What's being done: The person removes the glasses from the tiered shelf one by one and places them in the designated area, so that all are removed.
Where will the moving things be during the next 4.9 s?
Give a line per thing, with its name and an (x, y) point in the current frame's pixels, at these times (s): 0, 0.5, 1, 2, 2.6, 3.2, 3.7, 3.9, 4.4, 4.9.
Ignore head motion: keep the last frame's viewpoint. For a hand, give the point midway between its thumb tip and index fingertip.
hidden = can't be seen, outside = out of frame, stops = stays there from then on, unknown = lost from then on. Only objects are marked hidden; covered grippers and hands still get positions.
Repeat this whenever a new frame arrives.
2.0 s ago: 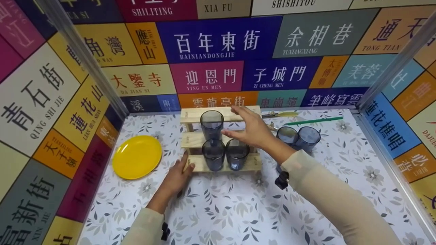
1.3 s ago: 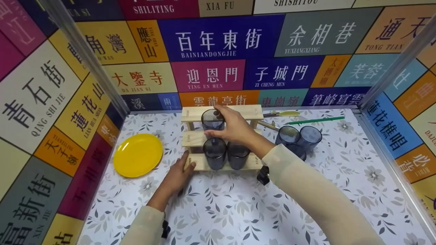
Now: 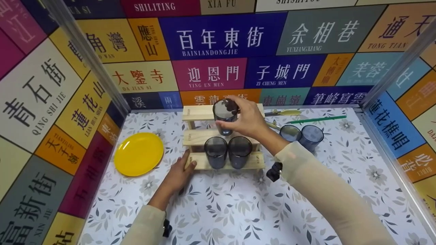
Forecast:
smoky blue drinking glass: (225, 116) (237, 113) (252, 113) (292, 121) (311, 129) (325, 136) (326, 141) (324, 145) (319, 155) (317, 157)
right hand: (224, 108) (235, 104) (250, 104) (292, 112) (312, 119) (325, 124) (326, 132) (324, 136) (320, 148) (318, 150)

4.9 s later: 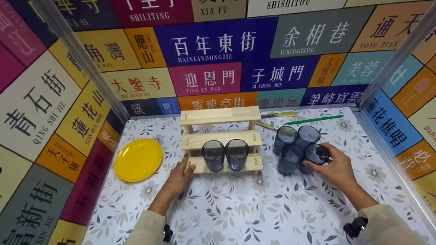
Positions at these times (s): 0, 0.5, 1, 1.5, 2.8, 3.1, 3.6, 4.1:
right hand: (315, 150) (315, 150) (316, 147) (311, 134) (242, 145) (237, 147) stops

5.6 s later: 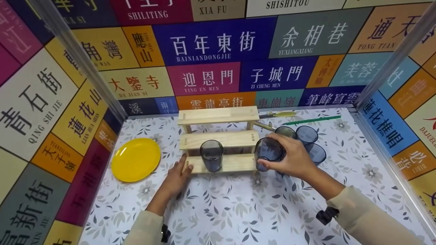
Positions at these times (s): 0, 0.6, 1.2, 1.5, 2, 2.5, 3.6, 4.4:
smoky blue drinking glass: (268, 153) (279, 161) (288, 170) (292, 176) (295, 182) (296, 181) (296, 180) (291, 181)
right hand: (266, 146) (277, 154) (286, 163) (289, 169) (293, 175) (297, 175) (298, 173) (296, 156)

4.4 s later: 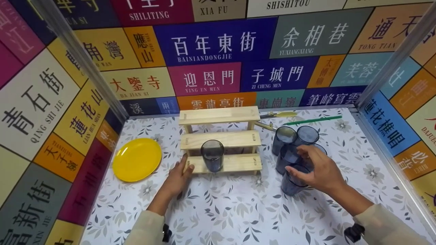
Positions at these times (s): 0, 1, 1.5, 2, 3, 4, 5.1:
smoky blue drinking glass: (213, 155) (213, 155) (213, 155) (213, 155) (213, 156) (235, 148) (271, 147)
right hand: (296, 156) (254, 139) (230, 142) (215, 148) (212, 149) (233, 142) (267, 139)

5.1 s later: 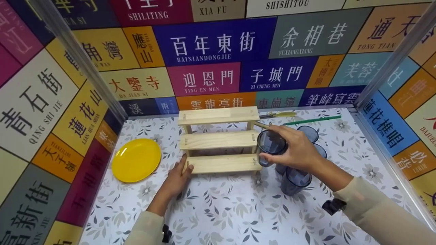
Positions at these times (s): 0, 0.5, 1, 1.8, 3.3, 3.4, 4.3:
smoky blue drinking glass: (270, 147) (290, 149) (309, 151) (331, 161) (321, 179) stops
right hand: (267, 139) (288, 141) (307, 144) (331, 151) (321, 173) stops

